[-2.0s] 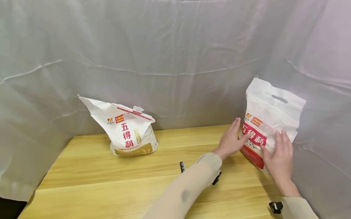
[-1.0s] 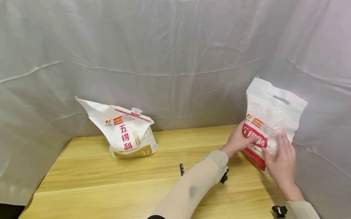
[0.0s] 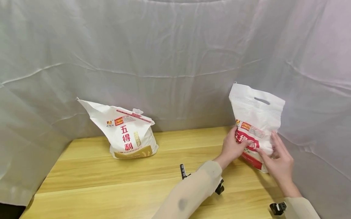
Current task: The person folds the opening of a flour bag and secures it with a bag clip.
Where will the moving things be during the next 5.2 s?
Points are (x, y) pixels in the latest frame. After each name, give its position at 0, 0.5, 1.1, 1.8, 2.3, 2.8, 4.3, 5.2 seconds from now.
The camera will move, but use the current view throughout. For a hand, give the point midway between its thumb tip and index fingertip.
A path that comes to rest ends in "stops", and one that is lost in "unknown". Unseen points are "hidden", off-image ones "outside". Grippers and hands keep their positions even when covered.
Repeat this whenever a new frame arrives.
white flour bag with red label: (255, 127) (243, 125) (222, 123) (196, 121) (182, 120) (176, 119) (183, 119) (181, 119)
left hand: (245, 132) (234, 132) (214, 130) (191, 131) (179, 131) (175, 132) (178, 97) (188, 85)
right hand: (266, 142) (255, 141) (233, 137) (210, 133) (197, 128) (192, 125) (209, 112) (205, 109)

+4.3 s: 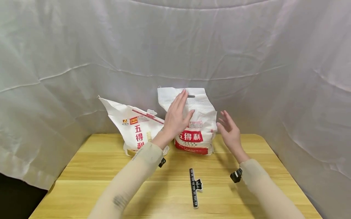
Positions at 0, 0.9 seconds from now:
left hand: (191, 101) (201, 90)

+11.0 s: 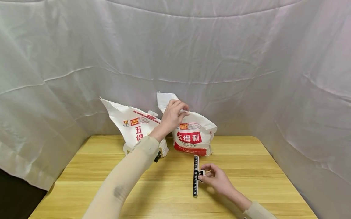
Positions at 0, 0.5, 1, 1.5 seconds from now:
black piano-key bag clip: (197, 176) (200, 164) (206, 151) (209, 141)
right hand: (201, 173) (206, 163) (212, 150) (215, 140)

